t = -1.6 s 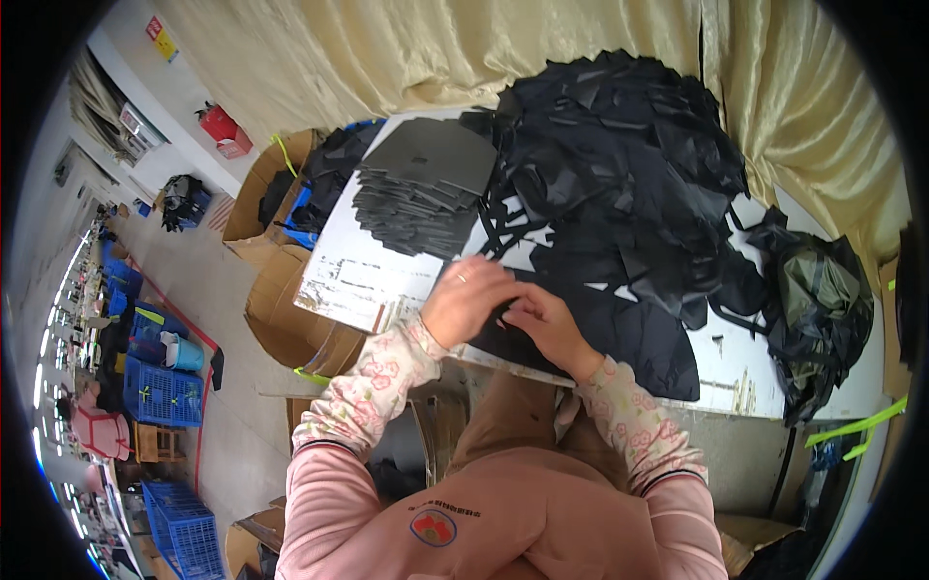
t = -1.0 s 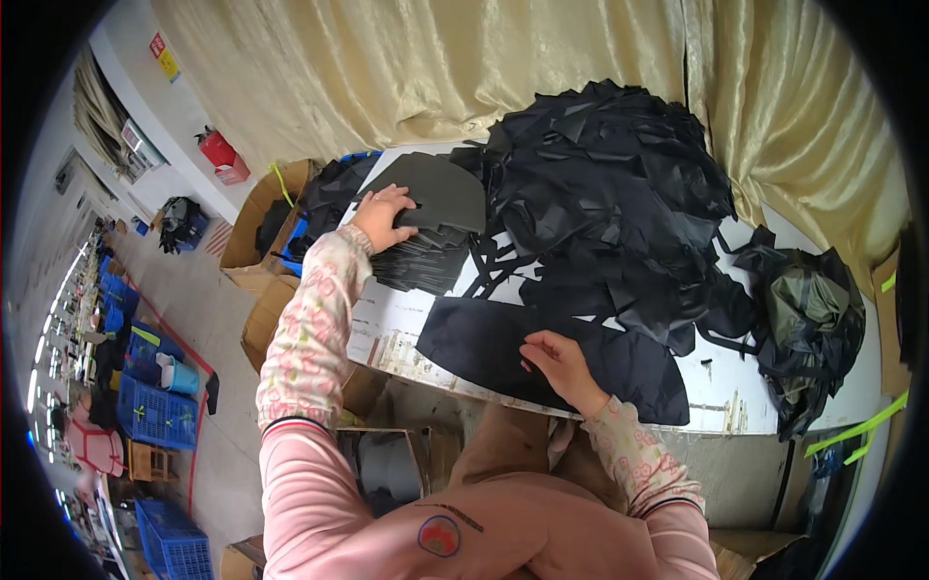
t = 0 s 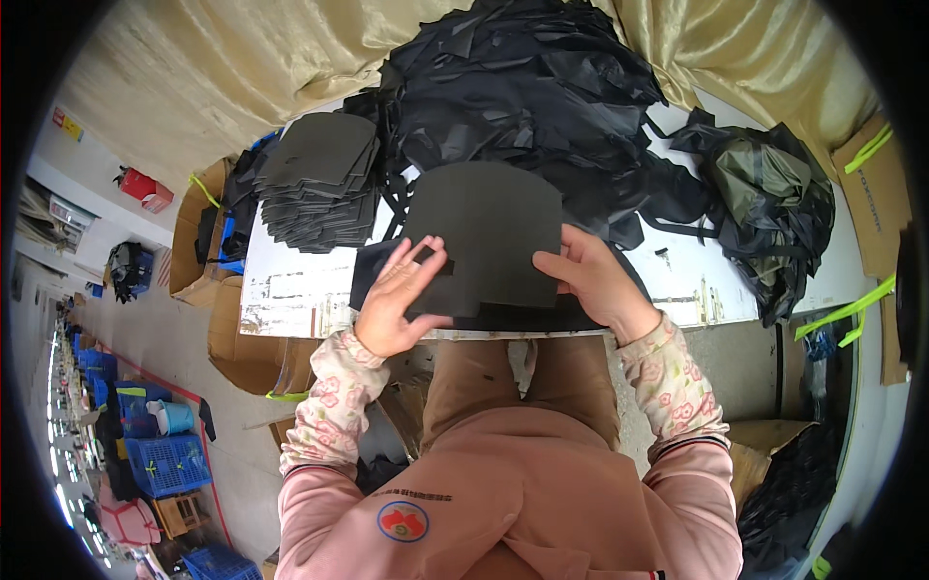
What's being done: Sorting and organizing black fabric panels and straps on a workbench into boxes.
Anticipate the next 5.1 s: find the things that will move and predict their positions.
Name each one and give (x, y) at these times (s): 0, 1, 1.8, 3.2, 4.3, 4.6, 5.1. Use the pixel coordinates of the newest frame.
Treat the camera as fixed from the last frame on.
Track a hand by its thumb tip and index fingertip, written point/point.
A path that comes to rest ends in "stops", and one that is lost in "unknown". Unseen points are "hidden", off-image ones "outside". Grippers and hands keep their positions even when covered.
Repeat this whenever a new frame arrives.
dark gray foam pad: (483, 239) (560, 287) (553, 286) (581, 306) stops
black fabric panel with strap: (569, 307) (469, 286) stops
black fabric panel with strap: hidden hidden hidden (594, 186) (596, 176) (618, 200) (510, 253)
left hand: (417, 301)/(437, 254) (548, 334)/(573, 339) (559, 326)/(565, 312) (555, 366)/(570, 321) (545, 214)/(531, 151) (558, 232)/(595, 182) (395, 276)/(403, 261)
right hand: (540, 269)/(528, 239) (624, 302)/(624, 287) (620, 309)/(627, 289) (561, 220)/(575, 189) (640, 132)/(644, 121) (644, 105)/(651, 96) (663, 149)/(677, 138)

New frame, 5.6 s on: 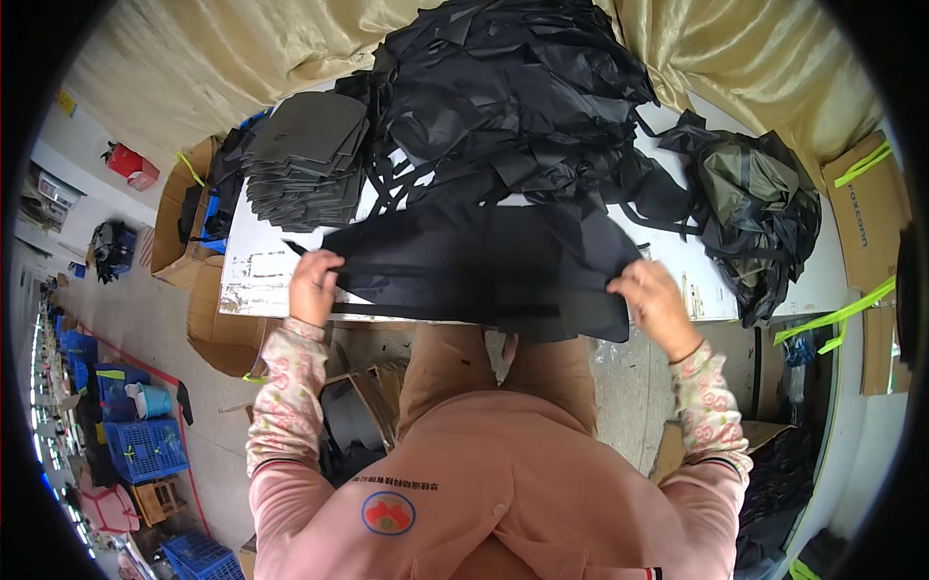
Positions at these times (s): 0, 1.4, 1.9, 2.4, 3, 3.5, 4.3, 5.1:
dark gray foam pad: (309, 128) (314, 131) (414, 182) (467, 221) (549, 285) stops
black fabric panel with strap: (476, 261) (446, 264) (518, 267) (363, 258) (439, 266) stops
left hand: (332, 277)/(340, 263) (292, 181)/(288, 145) (366, 244)/(364, 206) (401, 279)/(434, 238) (284, 282)/(277, 277) (515, 350)/(536, 358) (532, 327)/(538, 316) (526, 364)/(549, 318)
right hand: (628, 294)/(621, 291) (445, 288)/(443, 293) (430, 253)/(433, 246) (531, 299)/(498, 240) (586, 314)/(592, 299) (597, 309)/(600, 297) (586, 309)/(604, 288) (602, 249)/(614, 243)

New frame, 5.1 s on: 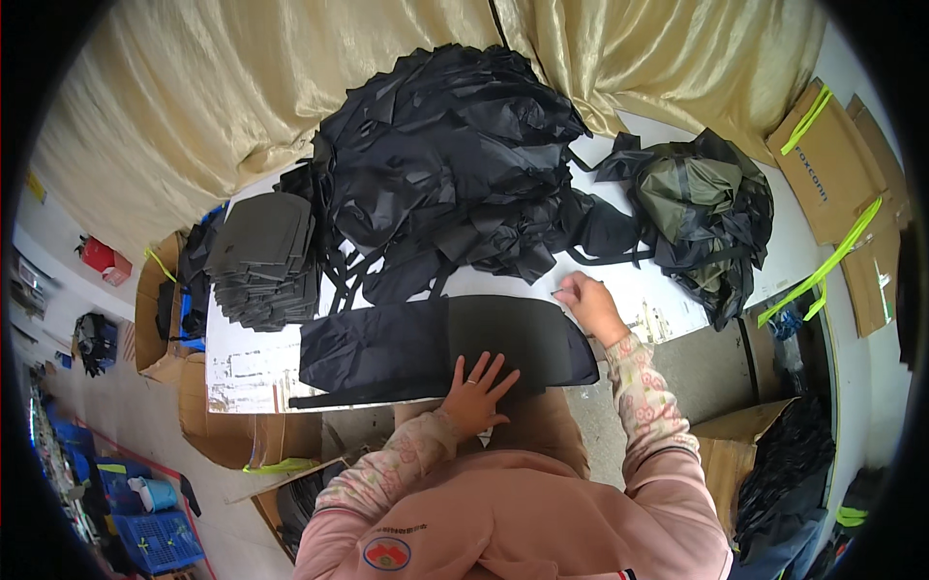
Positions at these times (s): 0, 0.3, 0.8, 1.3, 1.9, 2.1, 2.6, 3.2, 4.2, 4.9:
dark gray foam pad: (261, 232) (261, 232) (261, 232) (261, 232) (261, 232) (261, 232) (261, 232) (261, 232) (261, 232) (312, 241)
black fabric panel with strap: (501, 239) (492, 238) (455, 225) (447, 238) (495, 373) (476, 398) (436, 328) (426, 346) (363, 368) (391, 359)
left hand: (505, 421)/(518, 374) (507, 420)/(520, 375) (454, 295)/(425, 241) (438, 245)/(437, 222) (473, 374)/(497, 336) (445, 383)/(458, 367) (330, 356)/(328, 341) (307, 382)/(309, 366) (272, 290)/(257, 268) (286, 308)/(282, 280)
right hand: (556, 297)/(567, 288) (510, 247)/(520, 238) (484, 190)/(486, 187) (478, 247)/(468, 216) (514, 343)/(508, 325) (548, 345)/(552, 327) (593, 256)/(597, 247) (568, 365)/(558, 357) (419, 355)/(419, 358) (416, 345)/(421, 343)

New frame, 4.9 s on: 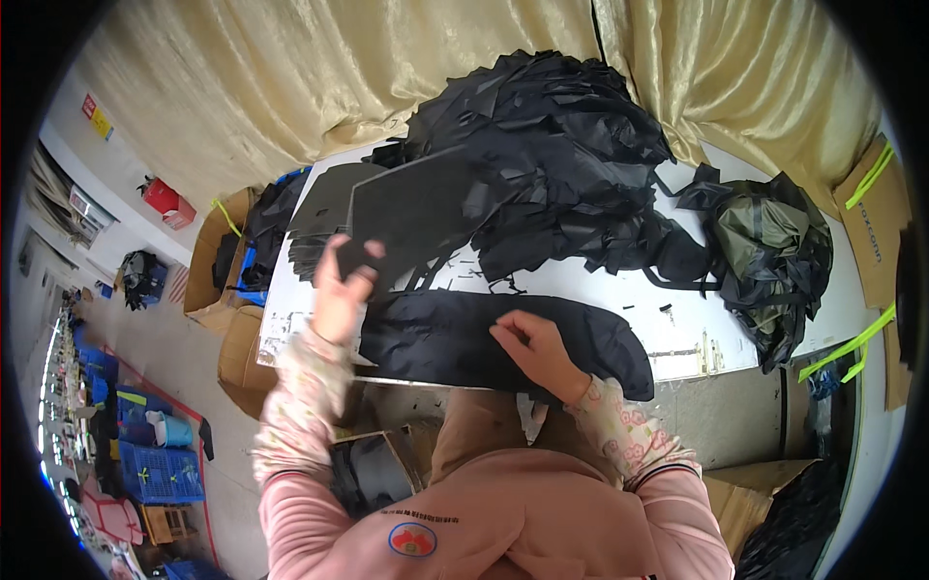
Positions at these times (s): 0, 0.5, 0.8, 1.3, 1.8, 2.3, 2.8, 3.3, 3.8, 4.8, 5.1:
dark gray foam pad: (409, 217) (520, 309) (512, 304) (576, 349) (576, 348) (571, 347) (574, 347) (578, 355) stops
black fabric panel with strap: (486, 341) (396, 330) (393, 318) (471, 337) (460, 340) (460, 340) (460, 340) (460, 340) (460, 340) (460, 340) hidden
black fabric panel with strap: hidden hidden hidden hidden hidden hidden hidden hidden (558, 145) (542, 251) (484, 304)
left hand: (371, 278)/(372, 251) (446, 355)/(485, 315) (435, 359)/(447, 305) (334, 345)/(323, 335) (554, 380)/(564, 373) (557, 381)/(562, 371) (551, 382)/(559, 378) (556, 423)/(577, 380) (535, 348)/(524, 300) (478, 316)/(499, 287) (383, 303)/(384, 283)
right hand: (494, 335)/(499, 334) (530, 358)/(517, 326) (566, 331)/(560, 310) (616, 374)/(623, 360) (621, 373)/(624, 355) (615, 372)/(628, 350) (618, 370)/(632, 349) (615, 300)/(620, 282) (579, 142)/(574, 124) (690, 91)/(714, 99) (703, 218)/(716, 216)

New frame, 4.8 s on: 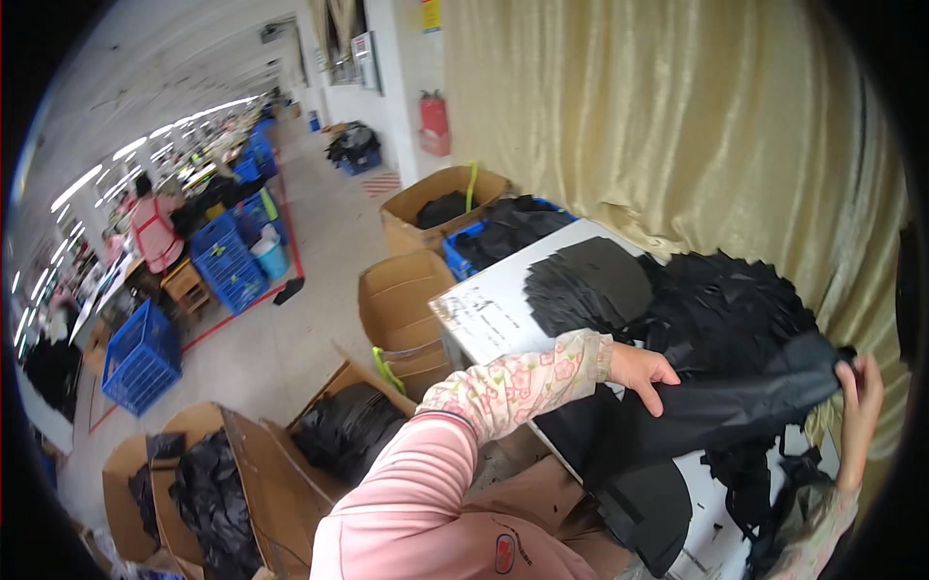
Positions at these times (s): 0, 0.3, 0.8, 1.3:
black fabric panel with strap: (718, 406) (649, 414) (616, 455) (611, 448)
left hand: (657, 415)/(676, 409) (587, 358)/(598, 346) (537, 401)/(547, 403) (510, 380)/(526, 381)
right hand: (845, 367)/(854, 379) (798, 457)/(805, 460) (659, 560)/(667, 557) (601, 546)/(630, 509)

